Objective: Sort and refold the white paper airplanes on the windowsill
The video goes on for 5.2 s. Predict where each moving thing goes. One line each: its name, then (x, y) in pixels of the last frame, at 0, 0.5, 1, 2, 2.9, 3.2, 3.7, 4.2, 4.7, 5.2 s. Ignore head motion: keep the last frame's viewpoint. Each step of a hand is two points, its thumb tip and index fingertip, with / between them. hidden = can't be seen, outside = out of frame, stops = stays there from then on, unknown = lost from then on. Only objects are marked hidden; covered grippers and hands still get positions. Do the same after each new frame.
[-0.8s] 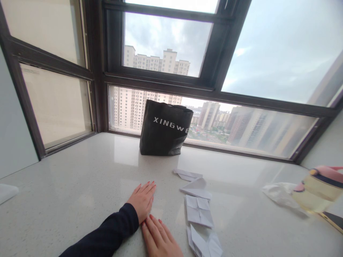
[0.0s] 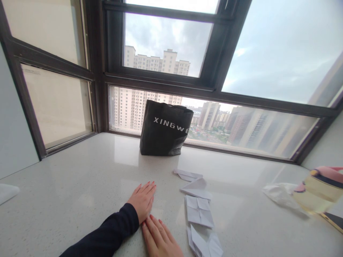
small narrow folded white paper airplane: (188, 175) (188, 175) (188, 175) (188, 175) (188, 175) (188, 175) (188, 175) (188, 175) (188, 175) (171, 174)
triangular white paper airplane: (197, 189) (197, 189) (192, 190) (176, 194) (172, 170) (162, 189) (164, 191) (164, 205) hidden hidden
square folded white paper: (199, 212) (199, 212) (199, 212) (163, 217) (161, 227) stops
layered folded white paper airplane: (205, 243) (205, 243) (187, 223) (156, 191) (159, 191) (155, 211) (155, 216) (155, 222) (163, 215) (144, 201)
right hand: (150, 243)/(141, 225) (152, 238)/(146, 225) (189, 179)/(189, 173) (187, 184)/(183, 180) (187, 192)/(179, 179) (175, 210)/(168, 208) (173, 195)/(176, 180) (177, 195)/(171, 184) (184, 184)/(181, 174) (182, 180)/(178, 175)

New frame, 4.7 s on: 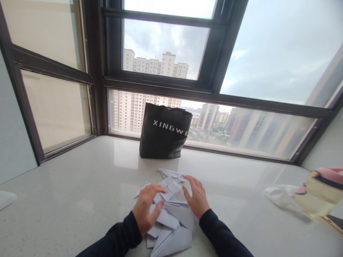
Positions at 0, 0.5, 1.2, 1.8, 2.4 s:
small narrow folded white paper airplane: (171, 174) (171, 177) (171, 181) (171, 182) (166, 186)
layered folded white paper airplane: (163, 220) (144, 206) (143, 190) (150, 191) (150, 208)
left hand: (161, 206)/(166, 194) (164, 218)/(173, 197) (144, 184)/(137, 168) (152, 194)/(154, 177) (137, 179)/(135, 165)
right hand: (184, 187)/(181, 177) (182, 183)/(178, 178) (182, 183)/(183, 175) (175, 189)/(172, 180) (176, 191)/(172, 183)

